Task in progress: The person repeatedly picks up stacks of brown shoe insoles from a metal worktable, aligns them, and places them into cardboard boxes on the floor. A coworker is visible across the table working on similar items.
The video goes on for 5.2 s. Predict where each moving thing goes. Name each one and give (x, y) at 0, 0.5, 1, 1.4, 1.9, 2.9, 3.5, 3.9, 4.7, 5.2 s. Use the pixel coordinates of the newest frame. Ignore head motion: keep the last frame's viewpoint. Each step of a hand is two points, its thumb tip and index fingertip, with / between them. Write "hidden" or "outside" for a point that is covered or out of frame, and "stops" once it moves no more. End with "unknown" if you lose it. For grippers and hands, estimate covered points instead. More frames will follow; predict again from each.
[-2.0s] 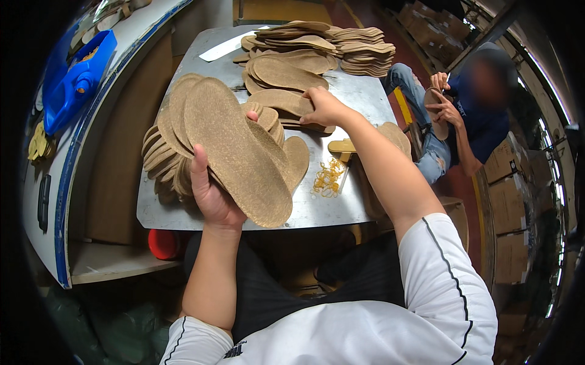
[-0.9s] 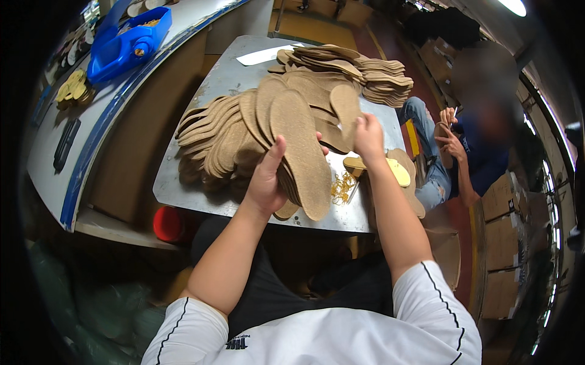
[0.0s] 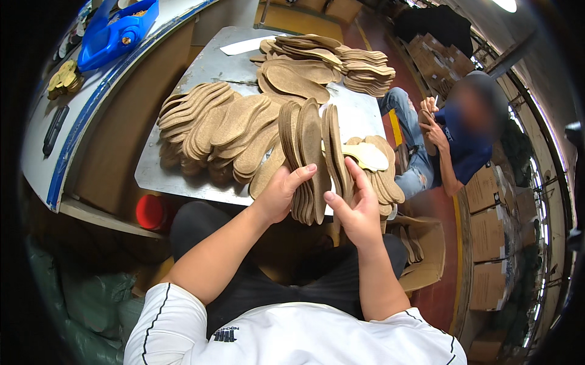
stack of brown insoles: (304, 160) (315, 169) (317, 170) (323, 169) (308, 169) (270, 150) (287, 160) (313, 182) (342, 202) (353, 226)
yellow rubber band: hidden hidden hidden hidden hidden (323, 167) (332, 158) (323, 171) (364, 200) hidden
left hand: (313, 166)/(324, 159) (319, 176)/(329, 166) (319, 176)/(329, 168) (325, 176)/(333, 163) (309, 170)/(326, 165) (281, 136)/(285, 136) (301, 151)/(300, 152) (326, 176)/(316, 169) (316, 199)/(328, 179) (352, 207)/(372, 214)
right hand: (323, 193)/(344, 158) (322, 185)/(341, 156) (327, 186)/(348, 156) (325, 191)/(346, 154) (326, 194)/(331, 157) (326, 170)/(328, 167) (337, 154)/(336, 157) (326, 171)/(325, 171) (373, 197)/(368, 197) (406, 304)/(411, 298)

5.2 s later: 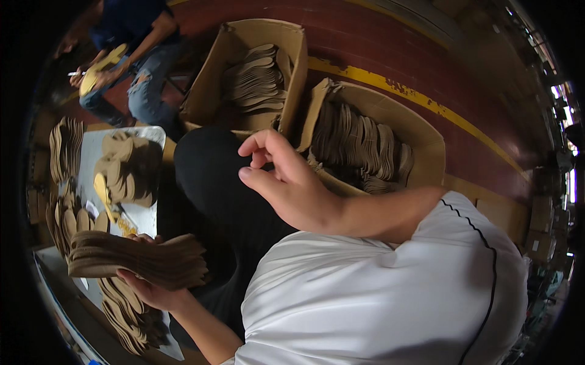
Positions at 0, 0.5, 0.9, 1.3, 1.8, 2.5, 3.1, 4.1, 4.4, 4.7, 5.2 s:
stack of brown insoles: (137, 258) (350, 129) (406, 159) (399, 153) (397, 152) (392, 145) hidden hidden hidden hidden hidden
stack of brown insoles: (121, 293) (121, 293) (121, 293) (121, 293) (121, 293) (121, 293) (121, 293) (111, 295) (106, 275) (120, 266) (122, 279)
left hand: (119, 274)/(123, 237) (234, 196)/(213, 160) (227, 235)/(194, 201) (223, 237)/(193, 204) (227, 235)/(194, 208) (235, 254)/(217, 232) (99, 280)/(94, 288) (111, 293)/(110, 306) (97, 269)/(111, 260) (112, 256)/(121, 246) (118, 267)/(122, 260)
right hand: (236, 180)/(240, 155) (355, 139)/(348, 135) (403, 159)/(415, 156) (399, 158)/(410, 155) (389, 151)/(403, 154) (387, 148)/(413, 147) (217, 99)/(210, 74) (175, 258)/(173, 255) (160, 251)/(160, 249) (135, 244)/(131, 235) (140, 273)/(136, 264)

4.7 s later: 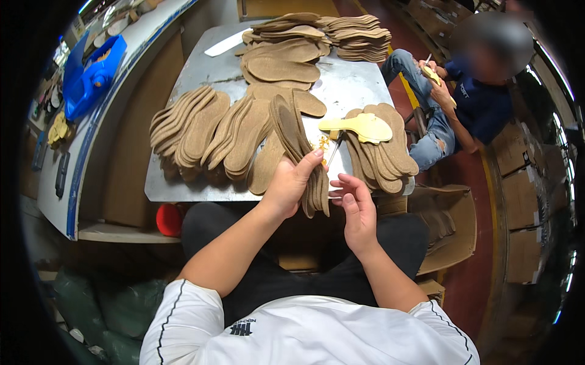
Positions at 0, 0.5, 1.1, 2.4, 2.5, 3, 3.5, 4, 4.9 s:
stack of brown insoles: (300, 153) (286, 156) (235, 135) (234, 130) (236, 130) (236, 131) (239, 129) (247, 135) (279, 150)
small bunch of brown insoles: (283, 70) (283, 70) (282, 67) (296, 96) (296, 96) (301, 95) (295, 91) (299, 92) (329, 139)
left hand: (318, 149)/(320, 155) (309, 160)/(309, 159) (238, 117)/(258, 122) (241, 112)/(257, 119) (243, 111)/(257, 117) (243, 113)/(257, 120) (246, 111)/(260, 119) (254, 119)/(266, 124) (280, 153)/(308, 140)
right hand: (345, 193)/(341, 177) (308, 193)/(310, 182) (295, 78)/(297, 54) (296, 110)/(301, 84) (298, 109)/(304, 88) (309, 104)/(309, 92) (308, 100)/(309, 89) (322, 103)/(322, 89) (323, 142)/(316, 126)

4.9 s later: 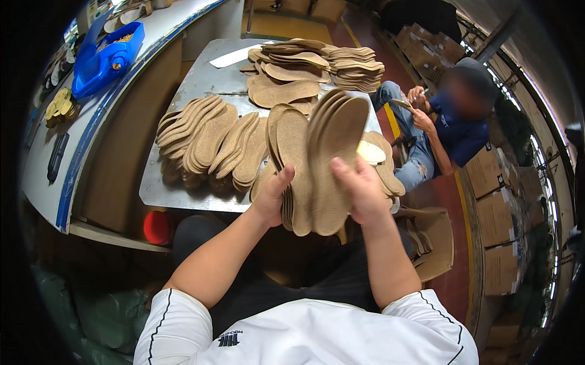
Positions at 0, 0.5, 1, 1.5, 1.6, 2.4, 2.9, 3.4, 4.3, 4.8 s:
stack of brown insoles: (291, 166) (316, 178) (267, 153) (273, 159) (275, 160) (296, 173) (299, 167) (308, 179) (349, 200) (312, 183)
yellow rubber band: hidden hidden hidden (312, 169) (312, 167) (311, 167) (316, 182) (315, 174) (367, 176) (393, 234)
left hand: (297, 168)/(315, 159) (311, 176)/(294, 158) (264, 138)/(277, 145) (281, 148)/(280, 148) (282, 149)/(283, 149) (305, 166)/(302, 161) (306, 167)/(286, 159) (314, 176)/(296, 171) (325, 210)/(327, 186) (306, 192)/(301, 167)
right hand: (336, 161)/(327, 148) (316, 183)/(318, 166) (323, 169)/(325, 165) (315, 168)/(316, 167) (314, 166)/(316, 165) (313, 169)/(313, 171) (329, 181)/(320, 187) (305, 203)/(312, 163) (384, 154)/(377, 156) (388, 206)/(380, 204)

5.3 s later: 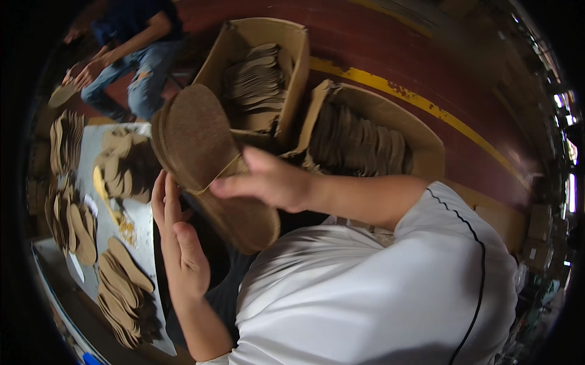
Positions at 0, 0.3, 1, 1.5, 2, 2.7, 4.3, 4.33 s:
stack of brown insoles: (215, 169) (386, 136) (411, 159) (405, 159) (405, 158) hidden hidden hidden
stack of brown insoles: (121, 278) (121, 278) (121, 278) (121, 278) (121, 278) (121, 278) (131, 252) (129, 252)
left hand: (178, 227)/(168, 176) (209, 191)/(196, 162) (205, 205)/(178, 183) (209, 199)/(181, 179) (201, 213)/(181, 190) (100, 305)/(100, 298) (132, 274)/(119, 274) (131, 273)/(118, 274)
right hand: (218, 187)/(206, 162) (391, 141)/(382, 133) (408, 168)/(420, 167) (400, 158)/(415, 164) (405, 153)/(422, 161) (120, 189)/(91, 167) (138, 255)/(137, 240) (137, 255)/(136, 240)

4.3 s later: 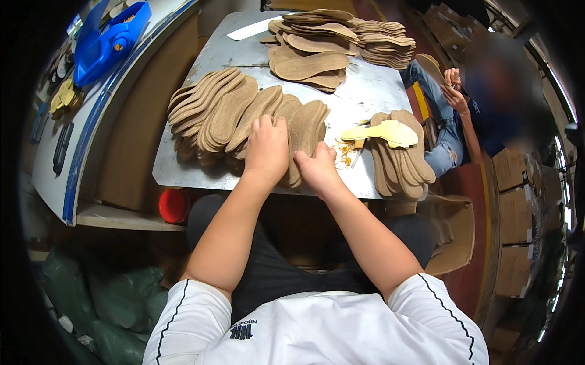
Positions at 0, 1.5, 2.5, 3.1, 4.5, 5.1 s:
stack of brown insoles: (306, 140) (327, 126) (312, 144) (313, 144) (270, 127) (259, 128)
left hand: (284, 141)/(281, 119) (291, 114)/(327, 113) (301, 123)/(326, 127) (279, 115)/(322, 122) (274, 105)/(280, 104) (256, 96)/(266, 97)
right hand: (303, 151)/(314, 146) (336, 141)/(339, 130) (312, 166)/(320, 139) (313, 165)/(319, 139) (286, 151)/(294, 121) (326, 142)/(325, 135)

